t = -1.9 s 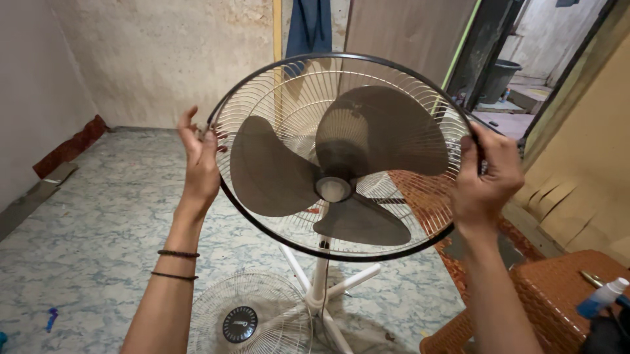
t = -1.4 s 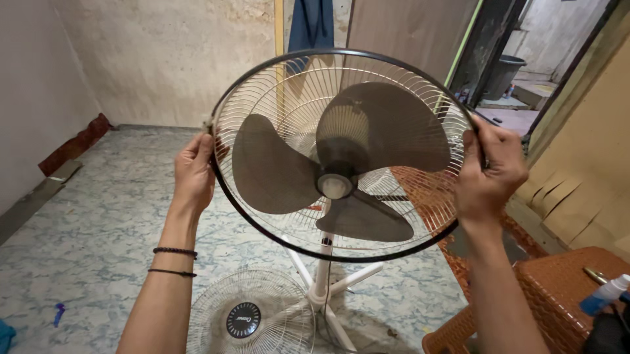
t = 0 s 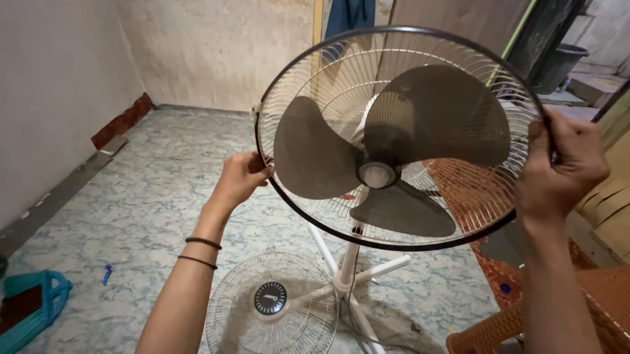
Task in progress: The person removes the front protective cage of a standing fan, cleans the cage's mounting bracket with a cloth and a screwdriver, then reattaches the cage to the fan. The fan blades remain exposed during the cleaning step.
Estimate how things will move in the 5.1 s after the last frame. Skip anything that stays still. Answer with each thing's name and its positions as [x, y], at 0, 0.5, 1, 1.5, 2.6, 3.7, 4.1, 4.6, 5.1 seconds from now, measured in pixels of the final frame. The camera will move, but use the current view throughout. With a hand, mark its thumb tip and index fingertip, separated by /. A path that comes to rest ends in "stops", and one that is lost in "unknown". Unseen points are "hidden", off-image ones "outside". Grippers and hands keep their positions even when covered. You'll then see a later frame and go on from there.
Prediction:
black fan guard rim ring: [402, 138] [403, 135] [400, 135] [396, 134] [384, 133] [385, 140] stops
left hand: [271, 168]/[271, 162] [276, 170]/[277, 172] [312, 212]/[314, 214] [330, 225]/[333, 225] [357, 232]/[358, 230] [359, 233]/[359, 235] [357, 233]/[357, 234] [358, 234]/[359, 235] [333, 221]/[340, 223]
right hand: [539, 120]/[543, 109] [538, 120]/[542, 107] [537, 121]/[543, 107] [539, 120]/[539, 105] [531, 153]/[541, 129] [530, 137]/[541, 131] [529, 136]/[539, 131] [531, 125]/[533, 123] [531, 128]/[529, 127]

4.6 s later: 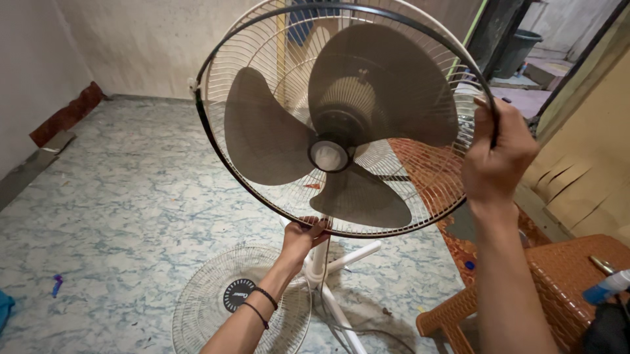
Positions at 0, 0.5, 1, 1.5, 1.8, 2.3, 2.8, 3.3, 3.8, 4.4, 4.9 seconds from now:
left hand: [321, 223]/[323, 224] [296, 211]/[304, 213] [210, 152]/[230, 146] [201, 121]/[229, 118] [203, 121]/[227, 120] [205, 121]/[227, 125] [206, 125]/[228, 127] [202, 124]/[224, 129] [205, 122]/[224, 130] [204, 122]/[227, 130] [202, 120]/[225, 125]
right hand: [479, 103]/[481, 101] [480, 107]/[478, 106] [478, 105]/[476, 110] [488, 114]/[483, 114] [488, 108]/[484, 116] [485, 103]/[482, 108] [485, 104]/[484, 121] stops

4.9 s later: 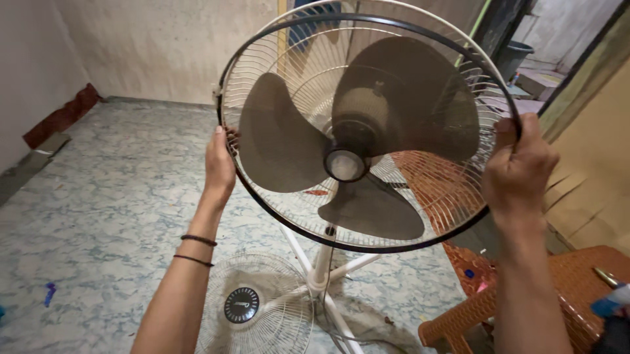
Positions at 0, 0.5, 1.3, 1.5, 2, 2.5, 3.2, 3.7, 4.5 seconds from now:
left hand: [216, 127]/[238, 132] [220, 123]/[230, 127] [220, 121]/[231, 129] [223, 120]/[231, 128] [223, 122]/[236, 124] [222, 129]/[236, 122] [222, 141]/[234, 126] [237, 153]/[240, 135] [277, 203]/[279, 204]

